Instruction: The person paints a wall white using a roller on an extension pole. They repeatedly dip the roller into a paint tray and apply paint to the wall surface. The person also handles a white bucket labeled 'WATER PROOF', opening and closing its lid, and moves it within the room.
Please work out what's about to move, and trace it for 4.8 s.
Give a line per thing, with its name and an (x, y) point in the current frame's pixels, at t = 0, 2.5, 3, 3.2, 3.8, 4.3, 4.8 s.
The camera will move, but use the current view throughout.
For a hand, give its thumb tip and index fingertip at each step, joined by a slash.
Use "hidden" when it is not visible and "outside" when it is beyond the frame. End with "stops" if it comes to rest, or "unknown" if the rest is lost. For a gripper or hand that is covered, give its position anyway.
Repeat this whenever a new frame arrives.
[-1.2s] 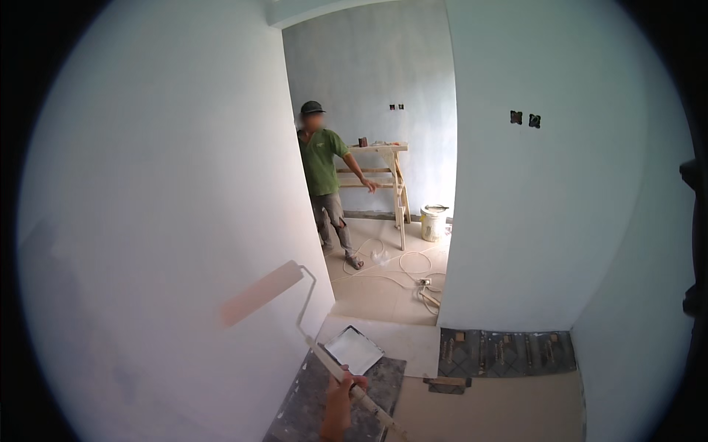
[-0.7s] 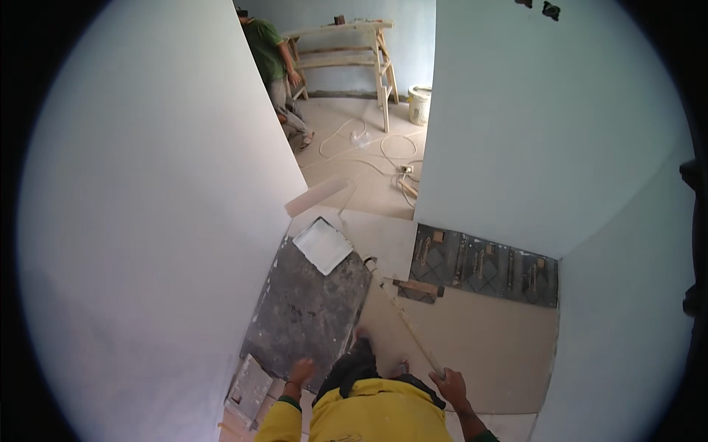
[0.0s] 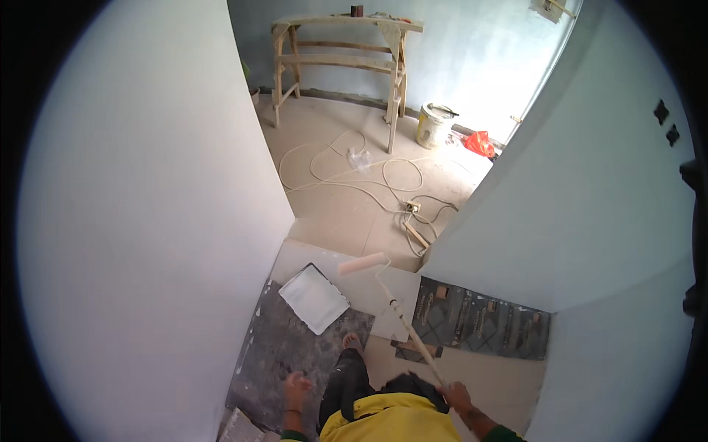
paint roller on extension pole: (418, 344) (405, 135) (405, 124) (404, 124) (400, 118) (400, 124) (397, 127)
left hand: (303, 381)/(304, 376) (341, 151)/(341, 155) (328, 144)/(330, 148) (332, 146)/(334, 149) (339, 140)/(341, 143) (331, 151)/(331, 156) (345, 145)/(344, 150)
right hand: (437, 388)/(447, 397) (420, 145)/(421, 152) (416, 129)/(418, 135) (415, 129)/(417, 135) (408, 121)/(410, 127) (410, 124)/(412, 131) (413, 127)/(415, 133)

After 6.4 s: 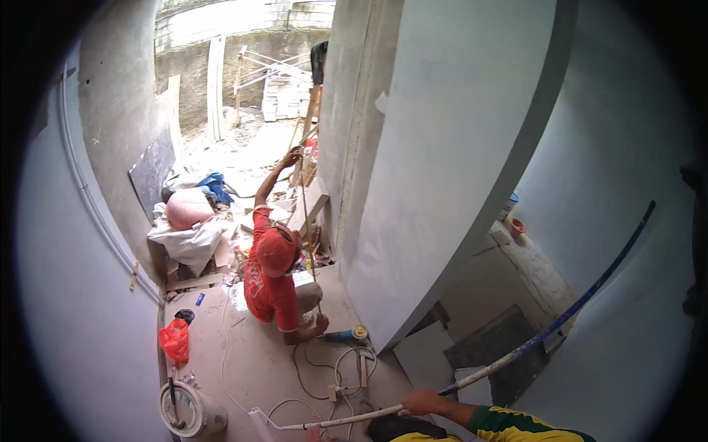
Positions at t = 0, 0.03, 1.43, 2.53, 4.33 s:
paint roller on extension pole: (442, 393) (444, 393) (460, 323) (493, 279) (523, 282)
left hand: (332, 429)/(321, 421) (337, 428)/(328, 420) (423, 381)/(415, 386) (447, 338)/(441, 342) (528, 314)/(524, 315)
right hand: (401, 413)/(412, 406) (403, 414)/(414, 407) (502, 375)/(502, 375) (492, 290)/(491, 292) (522, 241)/(518, 243)

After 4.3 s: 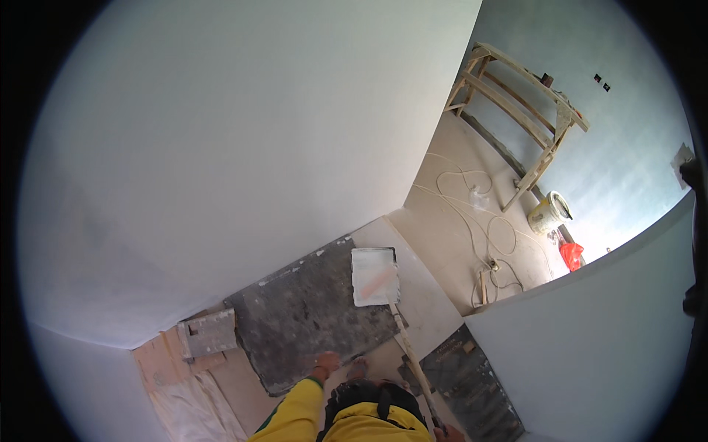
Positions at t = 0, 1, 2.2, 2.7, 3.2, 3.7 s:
paint roller on extension pole: (416, 367) (400, 390) (408, 366) (403, 337) (400, 359) (405, 373)
left hand: (337, 354)/(338, 356) (400, 381)/(403, 388) (403, 365)/(404, 363) (393, 335)/(395, 334) (396, 361)/(396, 359) (398, 369)/(400, 370)
right hand: (437, 433)/(439, 428) outside outside (429, 438)/(436, 430) outside outside

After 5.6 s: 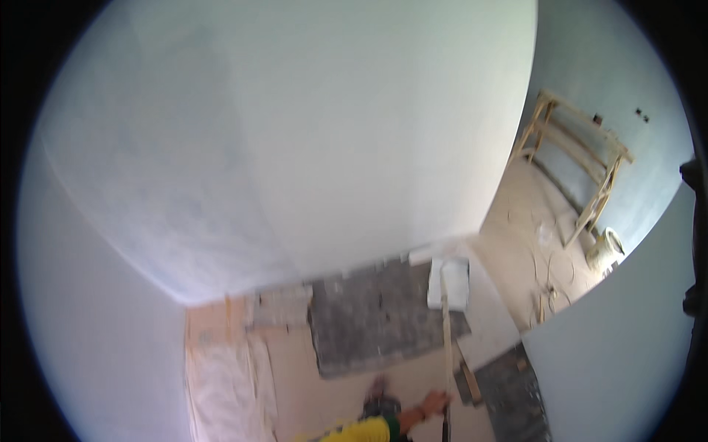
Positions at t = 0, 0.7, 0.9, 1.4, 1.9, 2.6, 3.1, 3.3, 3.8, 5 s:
paint roller on extension pole: (448, 359) (259, 250) (211, 239) (135, 232) (188, 281) (258, 325) (265, 321) (265, 321) (279, 337) (282, 330)
left hand: (454, 402)/(446, 404) (241, 336)/(261, 335) (173, 301)/(192, 292) (143, 232)/(161, 230) (207, 278)/(209, 283) (266, 326)/(264, 331) (277, 321)/(274, 325) (280, 320)/(277, 324) (287, 341)/(285, 348) (293, 344)/(295, 349)
right hand: outside/(425, 441) outside outside outside outside outside (222, 419)/(228, 432) (221, 413)/(225, 427) (228, 422)/(234, 439) (213, 421)/(219, 432)

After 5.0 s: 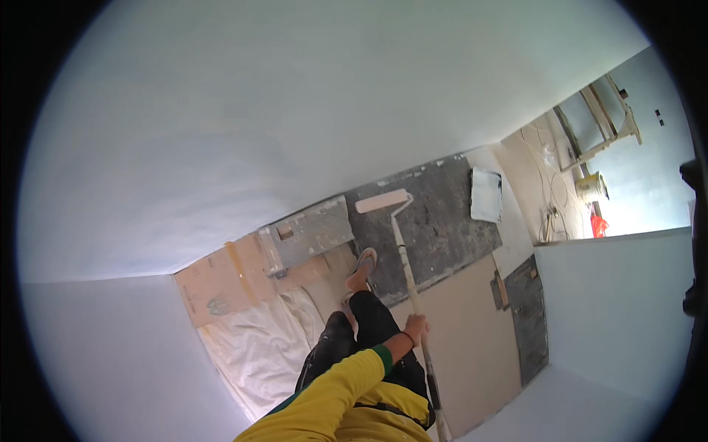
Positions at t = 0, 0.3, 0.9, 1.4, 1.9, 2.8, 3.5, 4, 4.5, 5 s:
paint roller on extension pole: (415, 304) (379, 294) (368, 282) (372, 279) (424, 275) (440, 307) (413, 298) (433, 326) (500, 337) (654, 403)
left hand: (423, 313)/(423, 315) (380, 292)/(383, 294) (363, 272)/(365, 274) (369, 277)/(371, 277) (421, 273)/(422, 274) (458, 323)/(456, 323) (409, 286)/(410, 287) (438, 326)/(438, 326) (510, 361)/(505, 353) unknown
right hand: outside (423, 420)/(427, 414) (416, 387)/(421, 379) (427, 389)/(430, 384) (482, 396)/(486, 388) outside/(481, 438) (458, 410)/(460, 410) (456, 437)/(457, 432) (465, 438)/(465, 428) outside/(505, 439)

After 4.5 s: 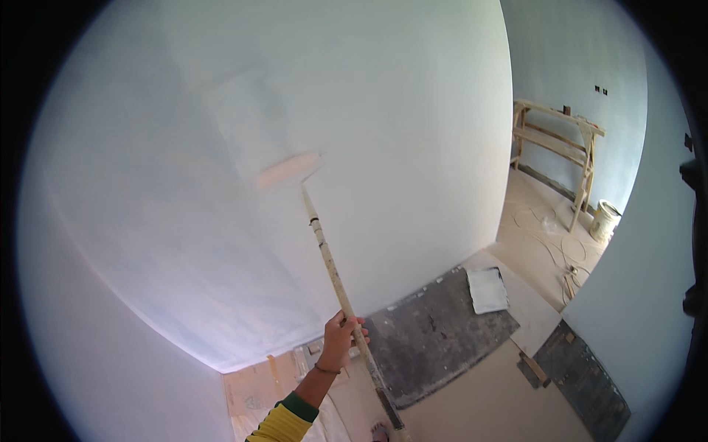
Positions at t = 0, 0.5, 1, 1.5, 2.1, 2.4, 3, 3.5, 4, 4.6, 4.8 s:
paint roller on extension pole: (344, 301) (294, 202) (340, 252) (362, 334) (324, 328) (286, 288) (248, 244) (328, 345) (348, 372) (360, 366) (372, 359)
left hand: (355, 317)/(359, 318) (293, 180)/(302, 183) (338, 247)/(344, 250) (371, 351)/(373, 346) (329, 341)/(332, 338) (287, 283)/(292, 284) (245, 204)/(253, 207) (332, 350)/(335, 350) (353, 378)/(355, 378) (364, 372)/(364, 371) (375, 363)/(376, 362)
right hand: outside (393, 441)/(402, 431) outside/(428, 435) outside outside outside outside outside outside (378, 441)/outside (395, 431)/(407, 438)

